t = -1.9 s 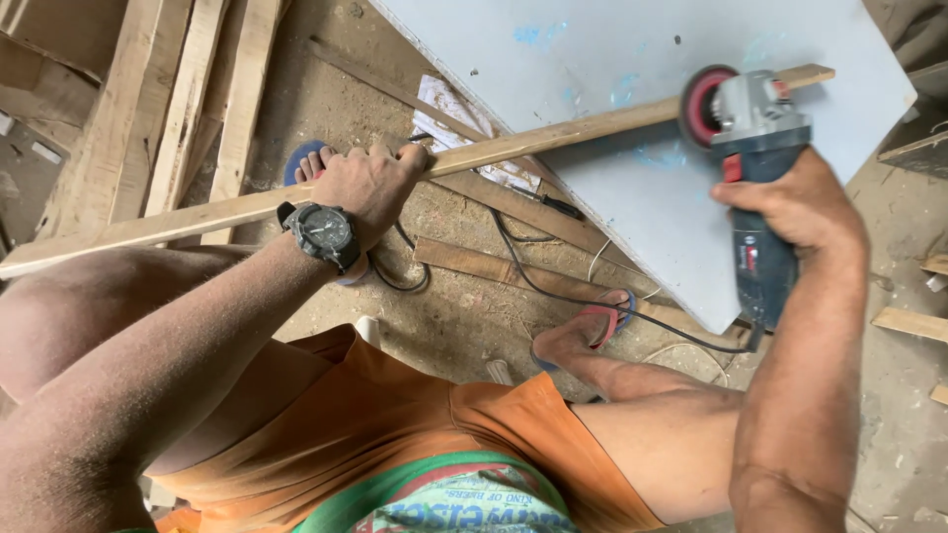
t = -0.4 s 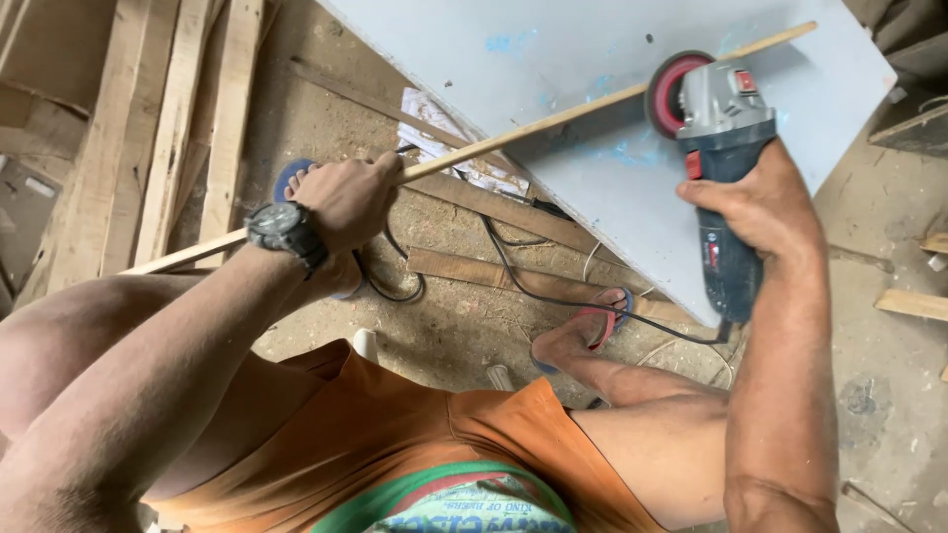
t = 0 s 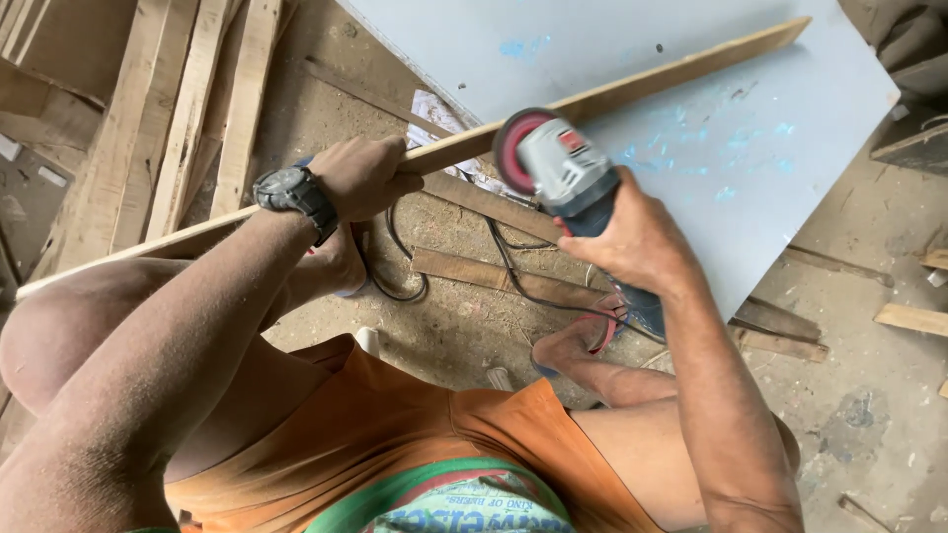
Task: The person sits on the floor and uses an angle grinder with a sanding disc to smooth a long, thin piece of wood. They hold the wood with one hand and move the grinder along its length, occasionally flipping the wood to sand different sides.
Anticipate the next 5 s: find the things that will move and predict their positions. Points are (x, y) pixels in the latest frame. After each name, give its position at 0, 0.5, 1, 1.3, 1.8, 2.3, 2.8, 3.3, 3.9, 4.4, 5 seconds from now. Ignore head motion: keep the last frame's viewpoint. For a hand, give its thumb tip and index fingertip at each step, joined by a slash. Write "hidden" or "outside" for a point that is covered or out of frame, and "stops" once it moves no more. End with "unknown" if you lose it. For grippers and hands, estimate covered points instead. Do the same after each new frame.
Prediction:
angle grinder: (588, 207) (689, 151) (682, 149) (631, 160) (677, 174) (618, 187) (698, 162) (736, 153) (723, 196) (612, 220) (769, 176)
long thin wooden slat: (437, 155) (431, 156) (421, 147) (415, 152) (440, 149) (470, 144) (466, 144) (442, 157) (406, 170) (419, 186) (410, 187)
left hand: (424, 182)/(398, 169) (421, 182)/(399, 170) (409, 176)/(386, 166) (404, 178)/(376, 172) (401, 181)/(398, 152) (420, 181)/(404, 176) (414, 176)/(405, 168) (391, 191)/(374, 179) (370, 180)/(366, 176) (427, 201)/(408, 190) (405, 206)/(395, 196)
right hand: (560, 238)/(597, 180) (648, 179)/(672, 139) (636, 175)/(673, 129) (592, 188)/(627, 137) (631, 201)/(655, 162) (583, 216)/(619, 164) (653, 192)/(677, 144) (691, 174)/(712, 133) (677, 227)/(701, 177) (580, 251)/(623, 198) (723, 197)/(749, 164)

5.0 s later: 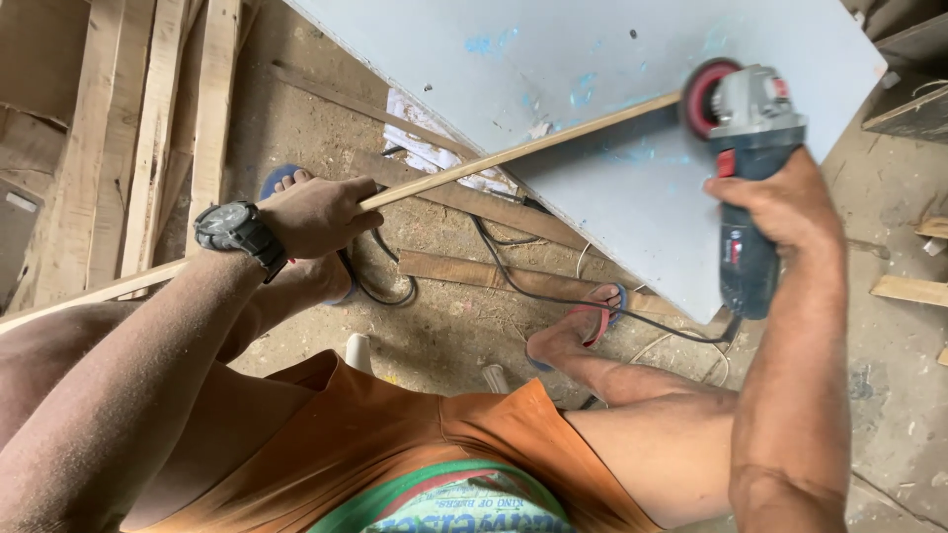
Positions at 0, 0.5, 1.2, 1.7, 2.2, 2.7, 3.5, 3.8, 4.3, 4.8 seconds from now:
angle grinder: (752, 166) (671, 189) (740, 155) (791, 141) (787, 141) (786, 157) (732, 168) (770, 186) (652, 190) (771, 150)
left hand: (381, 216)/(371, 207) (373, 219)/(360, 209) (371, 217)/(361, 208) (367, 220)/(359, 200) (364, 219)/(355, 199) (365, 218)/(354, 208) (365, 217)/(357, 210) (368, 218)/(353, 214) (383, 222)/(365, 216) (356, 231)/(357, 228)
right hand: (706, 190)/(732, 153) (639, 219)/(659, 166) (693, 183)/(715, 146) (743, 149)/(767, 127) (741, 153)/(768, 131) (745, 159)/(778, 145) (697, 187)/(723, 151) (723, 199)/(753, 174) (609, 222)/(655, 177) (728, 161)/(750, 126)

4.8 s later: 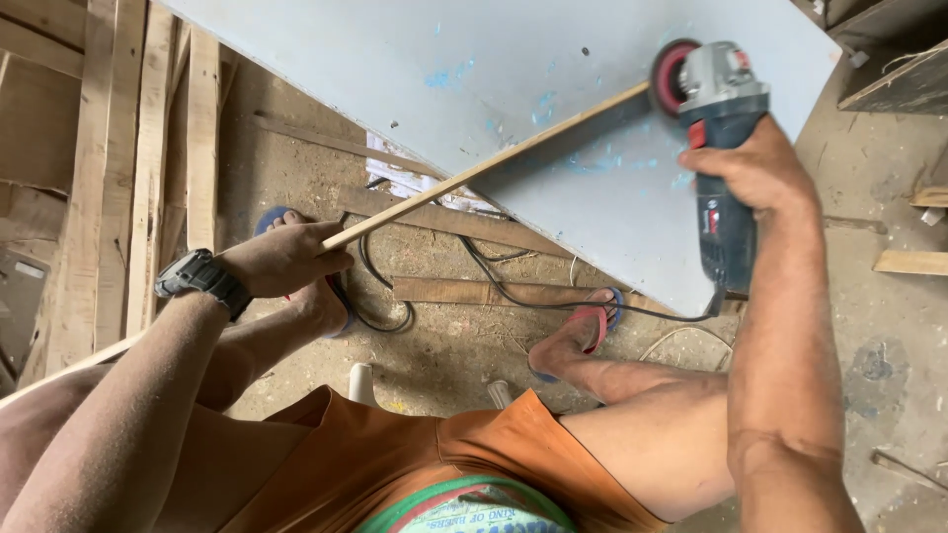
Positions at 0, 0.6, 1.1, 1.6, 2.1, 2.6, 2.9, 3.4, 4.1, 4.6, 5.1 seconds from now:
angle grinder: (723, 148) (741, 144) (677, 176) (658, 180) (695, 166) (711, 163) (747, 151) (766, 164) (570, 199) (656, 144) (670, 143)
left hand: (339, 266)/(340, 262) (348, 262)/(340, 249) (350, 254)/(334, 249) (351, 256)/(335, 246) (344, 250)/(331, 239) (323, 247)/(322, 239) (318, 250)/(322, 239) (323, 250)/(315, 241) (345, 262)/(313, 274) (338, 260)/(311, 272) (340, 262)/(306, 271)
right hand: (682, 164)/(701, 127) (697, 158)/(716, 137) (639, 208)/(663, 157) (621, 214)/(639, 164) (655, 200)/(671, 159) (673, 191)/(689, 151) (706, 166)/(726, 149) (727, 168)/(746, 153) (530, 234)/(568, 171) (619, 169)/(641, 134) (631, 171)/(652, 122)

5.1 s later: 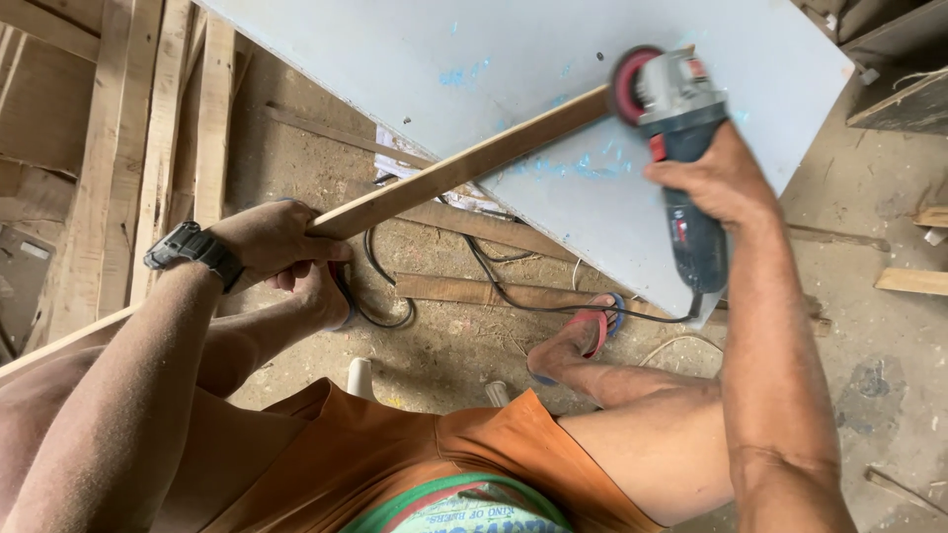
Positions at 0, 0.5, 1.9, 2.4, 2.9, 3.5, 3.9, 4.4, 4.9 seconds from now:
angle grinder: (686, 148) (736, 129) (636, 272) (738, 243) (693, 247) (658, 243) (728, 228) (669, 243) (777, 218)
long thin wooden slat: (355, 216) (352, 218) (456, 221) stops
left hand: (351, 253)/(317, 260) (341, 257)/(319, 256) (465, 250)/(429, 220) (456, 246)/(431, 216) (445, 242)/(429, 218) (441, 234)/(428, 220) (436, 218)/(430, 218) (434, 226)/(431, 216) (433, 226)/(432, 213)
right hand: (646, 174)/(669, 126) (695, 139)/(715, 120) (611, 289)/(651, 253) (689, 252)/(737, 226) (652, 269)/(695, 239) (620, 261)/(665, 224) (688, 240)/(717, 208) (635, 266)/(667, 219) (733, 229)/(764, 207)

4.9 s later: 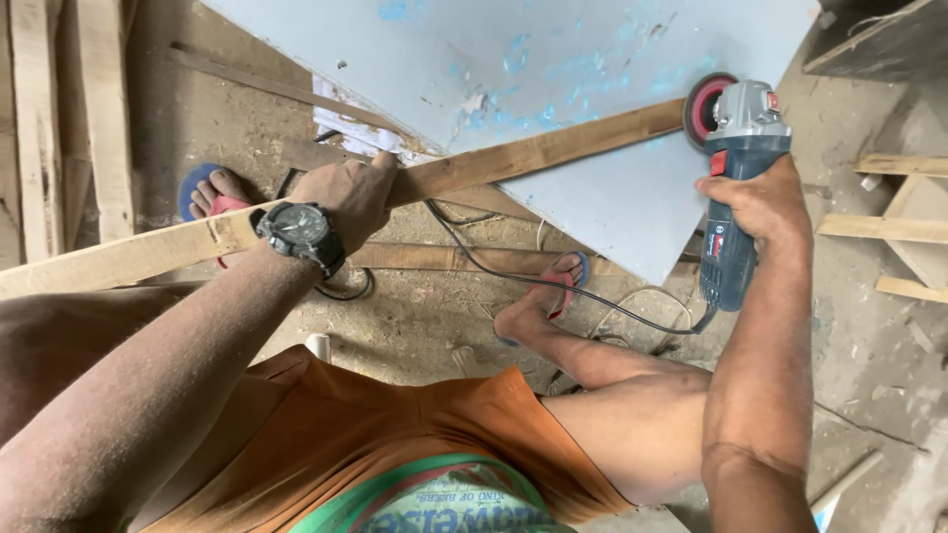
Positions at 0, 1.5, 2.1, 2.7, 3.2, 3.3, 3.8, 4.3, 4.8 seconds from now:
angle grinder: (741, 175) (757, 166) (738, 184) (755, 175) (768, 163) (751, 165) (684, 186) (748, 183) (685, 194)
left hand: (378, 193)/(376, 179) (383, 198)/(374, 187) (382, 204)/(372, 183) (380, 198)/(374, 178) (381, 195)/(375, 179) (382, 193)/(374, 180) (383, 213)/(373, 184) (380, 209)/(374, 181) (377, 188)/(375, 178)
right hand: (697, 187)/(727, 163) (717, 177)/(745, 156) (699, 196)/(727, 162) (715, 189)/(744, 158) (723, 173)/(754, 151) (706, 180)/(733, 144) (636, 210)/(674, 166) (700, 195)/(741, 172) (649, 218)/(665, 176)

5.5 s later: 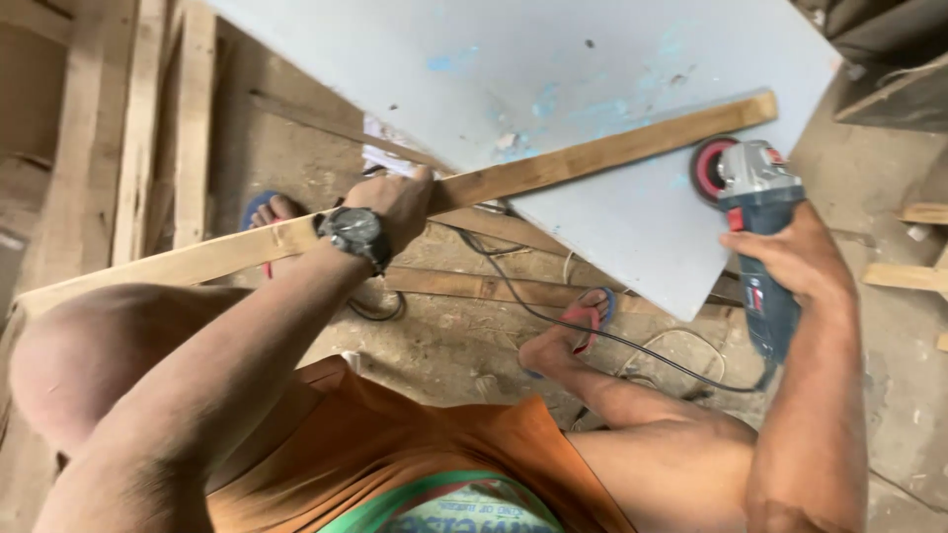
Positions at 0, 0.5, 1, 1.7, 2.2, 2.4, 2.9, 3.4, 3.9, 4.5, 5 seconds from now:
angle grinder: (766, 234) (763, 259) (687, 250) (644, 227) (625, 213) (663, 192) (626, 211) (670, 203) (705, 167) (652, 180) (756, 143)
long thin wooden slat: (437, 195) (443, 183) (525, 171) (640, 129) (631, 112) (639, 108) (627, 116) (615, 123) (621, 115) stops
left hand: (416, 199)/(415, 192) (374, 207)/(382, 191) (361, 236)/(359, 198) (415, 246)/(400, 220) (434, 251)/(419, 220) (435, 253)/(421, 223) (425, 239)/(422, 226) (424, 235)/(421, 226) (425, 241)/(421, 228) (426, 240)/(420, 228) (424, 230)/(417, 229)
right hand: (721, 238)/(754, 208) (720, 271)/(744, 254) (647, 261)/(675, 230) (608, 243)/(654, 210) (581, 237)/(622, 195) (622, 208)/(665, 173) (585, 233)/(628, 190) (626, 223)/(663, 185) (663, 180)/(697, 152) (612, 205)/(657, 155) (709, 157)/(741, 120)

